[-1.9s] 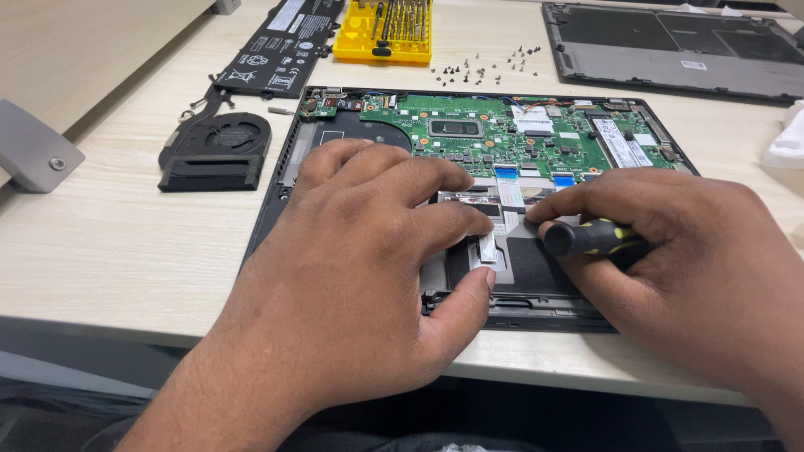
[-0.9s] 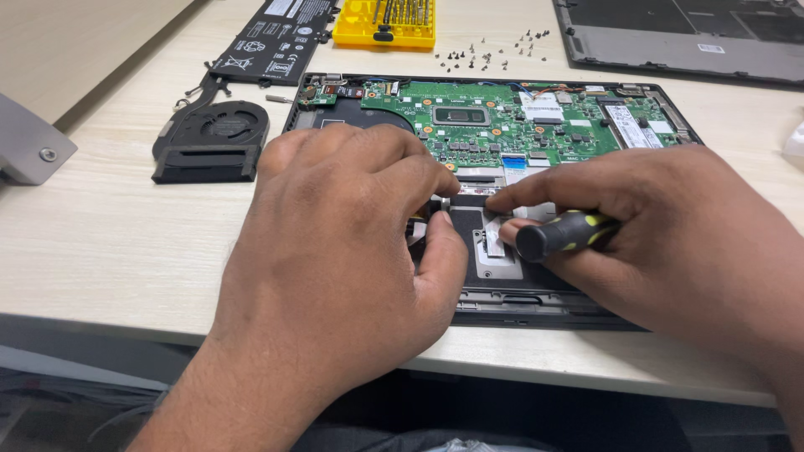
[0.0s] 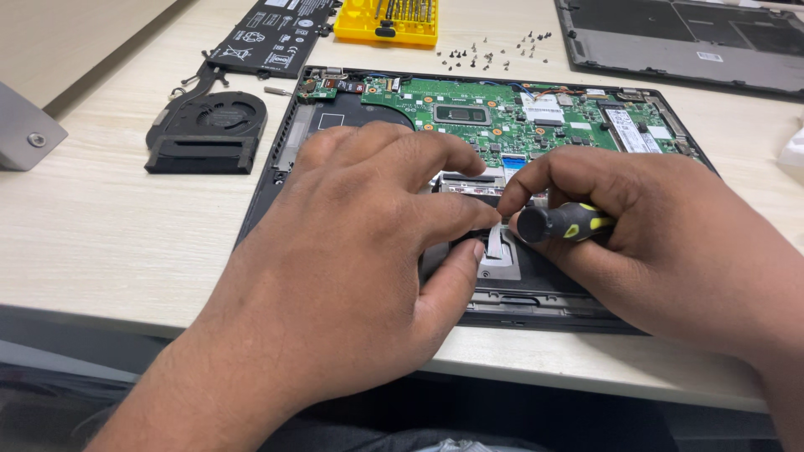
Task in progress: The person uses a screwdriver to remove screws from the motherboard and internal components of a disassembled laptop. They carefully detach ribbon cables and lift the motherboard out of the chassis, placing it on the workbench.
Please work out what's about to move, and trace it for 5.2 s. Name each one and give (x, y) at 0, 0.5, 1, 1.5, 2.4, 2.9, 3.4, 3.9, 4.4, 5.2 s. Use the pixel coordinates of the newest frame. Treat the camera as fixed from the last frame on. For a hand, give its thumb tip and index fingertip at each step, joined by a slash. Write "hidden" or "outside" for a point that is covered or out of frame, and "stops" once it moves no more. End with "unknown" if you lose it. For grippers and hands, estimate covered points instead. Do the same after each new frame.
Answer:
black and yellow screwdriver: (568, 222) (580, 223) (760, 252) (651, 306) (642, 308) (651, 314) (640, 314) (648, 318) (648, 316) (603, 280)
white ribbon cable with blue tabs: (500, 225) (501, 229) (507, 222) (534, 213) (525, 217) (518, 223) (519, 216) (519, 214) (524, 207) (519, 213)
left hand: (467, 253)/(487, 219) (461, 256)/(477, 235) (506, 247)/(470, 224) (519, 228)/(478, 227) (479, 169)/(442, 174) (501, 243)/(465, 228) (453, 241)/(401, 219) (461, 229)/(400, 192) (516, 220)/(477, 216) (514, 270)/(498, 247)
right hand: (526, 241)/(515, 209) (539, 235)/(523, 217) (686, 193)/(653, 196) (600, 274)/(570, 245) (601, 286)/(574, 243) (595, 281)/(569, 253) (596, 286)/(567, 251) (602, 292)/(565, 256) (598, 292)/(569, 253) (554, 250)/(529, 205)

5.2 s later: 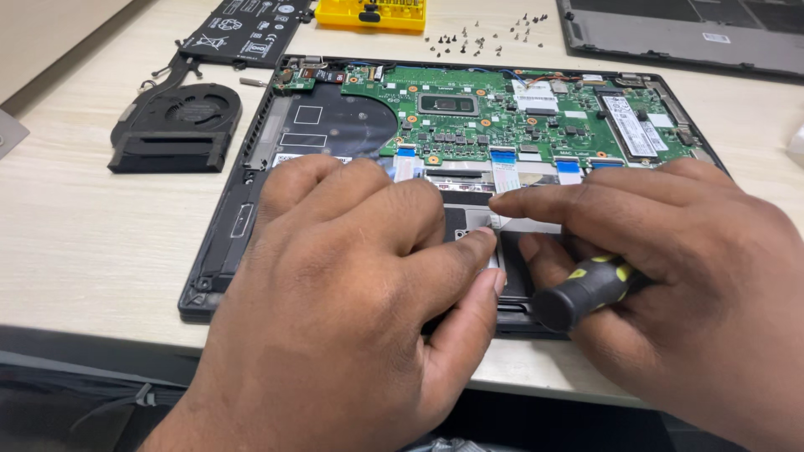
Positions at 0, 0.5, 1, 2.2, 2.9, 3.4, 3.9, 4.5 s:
black and yellow screwdriver: (588, 289) (587, 297) (580, 297) (574, 291) (575, 289) (553, 242) (541, 220) (528, 223)
white ribbon cable with blue tabs: (499, 220) (488, 232) (487, 229) (488, 234) (489, 232) (488, 225) (476, 239) (472, 236)
left hand: (489, 286)/(474, 260) (433, 235)/(420, 235) (455, 256)/(432, 269) (481, 289)/(450, 252) (480, 292)/(449, 256) (475, 284)/(445, 255) (468, 281)/(446, 247) (460, 274)/(431, 247)
right hand: (537, 257)/(511, 209) (534, 262)/(504, 224) (527, 264)/(492, 220) (561, 297)/(510, 235) (579, 301)/(514, 225) (546, 267)/(466, 201) (558, 225)/(481, 208) (531, 226)/(479, 207)

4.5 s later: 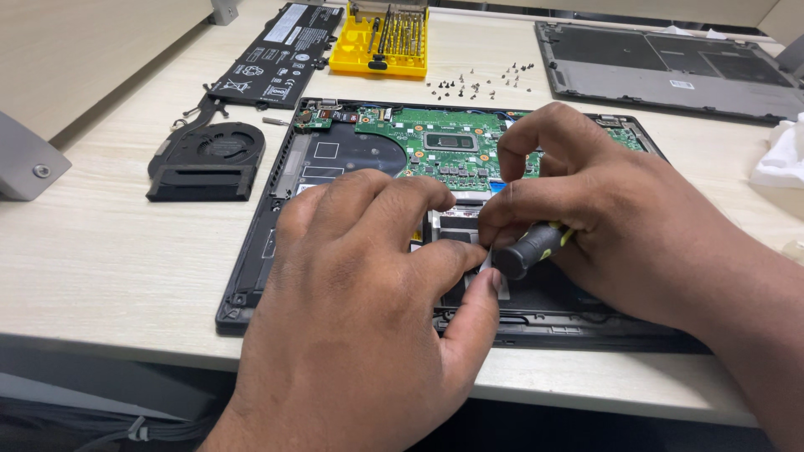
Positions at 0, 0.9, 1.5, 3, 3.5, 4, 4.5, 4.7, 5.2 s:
black and yellow screwdriver: (536, 246) (535, 251) (538, 254) (544, 258) (553, 249) (608, 278) (641, 261) (630, 260) (607, 259)
white ribbon cable with blue tabs: (487, 257) (491, 258) (493, 257) (496, 260) (493, 257) (500, 248) (505, 240) (494, 240) (501, 247)
left hand: (484, 288)/(455, 266) (480, 288)/(452, 265) (482, 287)/(453, 266) (480, 284)/(454, 274) (476, 284)/(447, 273) (481, 280)/(457, 267) (503, 285)/(486, 269) (511, 289)/(488, 278) (494, 275)/(467, 270)
right hand: (539, 249)/(492, 232) (540, 247)/(499, 234) (539, 245)/(499, 234) (541, 256)/(497, 234) (548, 253)/(503, 222) (539, 265)/(502, 234) (545, 258)/(536, 238) (556, 263)/(554, 253) (550, 264)/(534, 247)

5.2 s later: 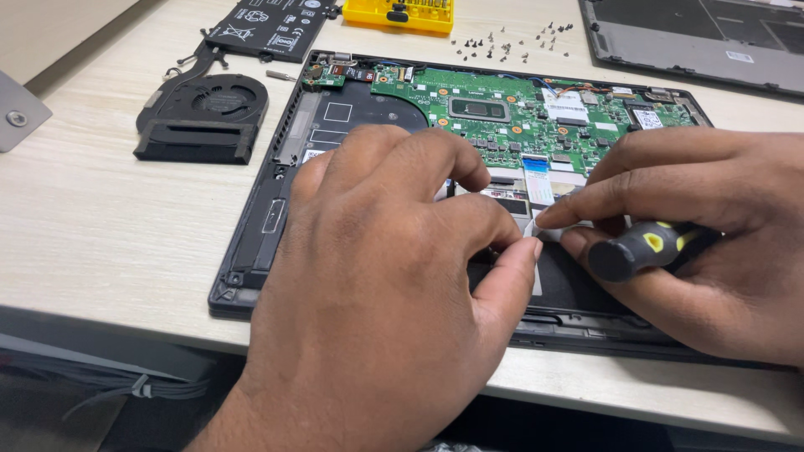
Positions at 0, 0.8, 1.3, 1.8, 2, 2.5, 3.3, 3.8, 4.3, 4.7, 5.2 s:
black and yellow screwdriver: (647, 247) (621, 274) (614, 281) (783, 345) (732, 354) (762, 422) (775, 263) (769, 247) outside outside outside
white ribbon cable with blue tabs: (531, 226) (513, 236) (530, 240) (551, 227) (556, 230) (568, 230) (600, 187) (600, 187) hidden hidden hidden
yellow coin cell battery: hidden hidden hidden (676, 240) (676, 240) (676, 240) (666, 231) (670, 233) (721, 204) (719, 226) (713, 211)
left hand: (528, 259)/(496, 250) (470, 238)/(482, 222) (491, 266)/(509, 265) (495, 268)/(510, 267) (501, 268)/(521, 256) (512, 278)/(531, 259) (579, 261)/(601, 232) (580, 267)/(599, 244) (698, 218)/(668, 200) (731, 216)/(686, 212) (734, 202)/(690, 213)
right hand: (581, 248)/(563, 229) (583, 279)/(534, 242) (573, 285)/(539, 239) (680, 295)/(644, 270) (649, 310)/(613, 279) (659, 339)/(632, 308) (747, 279)/(708, 222) (724, 267)/(706, 220) (764, 209)/(755, 211) (735, 239)/(743, 221) (705, 240)/(731, 224)

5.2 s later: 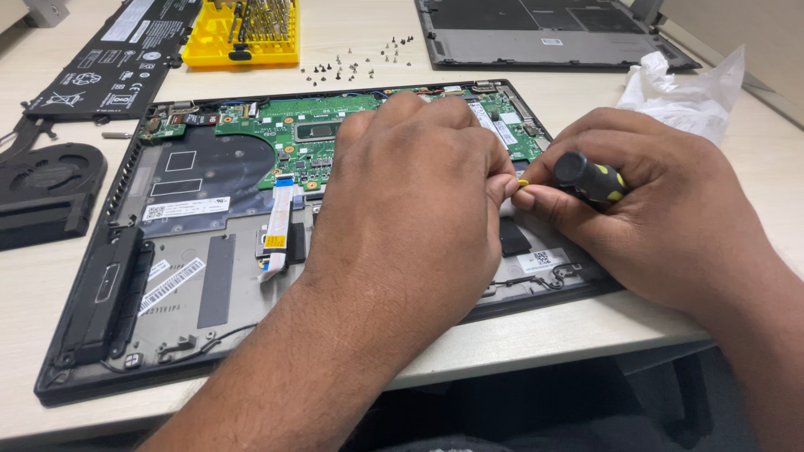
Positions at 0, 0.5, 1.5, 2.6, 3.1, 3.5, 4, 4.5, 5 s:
black and yellow screwdriver: (593, 180) (601, 180) (599, 184) (596, 184) (595, 188) (595, 188) (592, 188) (597, 189) (642, 145)
yellow coin cell battery: (521, 183) (527, 182) (532, 177) (527, 178) (526, 179) (525, 181) (527, 181) (520, 186) (564, 136)
left hand: (511, 177)/(492, 192) (520, 188)/(501, 190) (513, 175)/(494, 185) (531, 191)/(488, 181) (518, 189)/(488, 183) (521, 191)/(488, 186) (524, 190)/(491, 188) (508, 198)/(494, 187) (462, 182)/(473, 142)
right hand: (525, 208)/(544, 190) (527, 206)/(541, 184) (536, 206)/(547, 185) (541, 204)/(544, 184) (542, 205)/(551, 185) (540, 208)/(548, 186) (541, 211)/(546, 189) (537, 208)/(545, 188) (574, 150)/(584, 147)

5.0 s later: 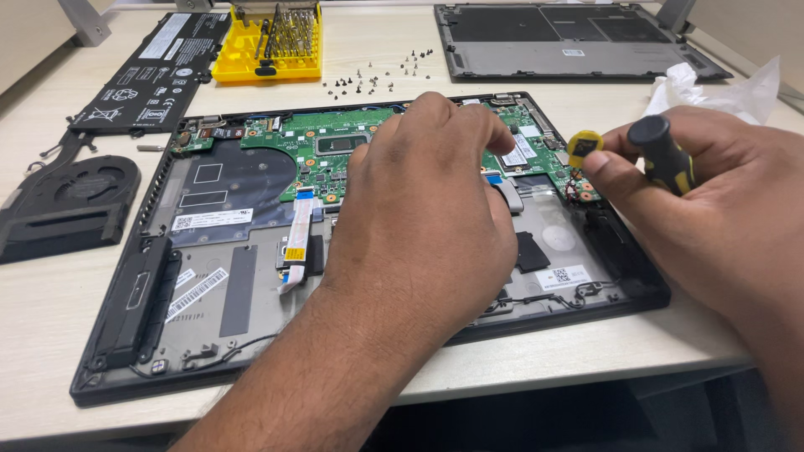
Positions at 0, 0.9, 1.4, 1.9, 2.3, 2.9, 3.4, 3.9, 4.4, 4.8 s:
black and yellow screwdriver: (665, 157) (693, 243) (661, 262) (639, 237) (632, 251) (664, 324) (648, 303) (666, 270) (730, 265) (718, 266)
yellow coin cell battery: (583, 147) (547, 231) (557, 231) (559, 228) (559, 224) (559, 228) (548, 239) (558, 246) stops
left hand: (479, 194)/(491, 154) (535, 237)/(526, 229) (537, 254)/(528, 237) (526, 243)/(538, 232) (529, 235)/(539, 237) (538, 252)/(534, 230) (557, 252)/(540, 234) (517, 245)/(533, 234) (528, 242)/(548, 230) (535, 243)/(553, 225)
right hand: (594, 161)/(604, 159) (638, 239)/(614, 229) (576, 262)/(586, 250) (579, 260)/(602, 267) (581, 264)/(594, 267) (582, 286)/(588, 247) (572, 277)/(583, 251) (582, 273)/(592, 264) (631, 274)/(633, 262) (624, 267)/(619, 245)

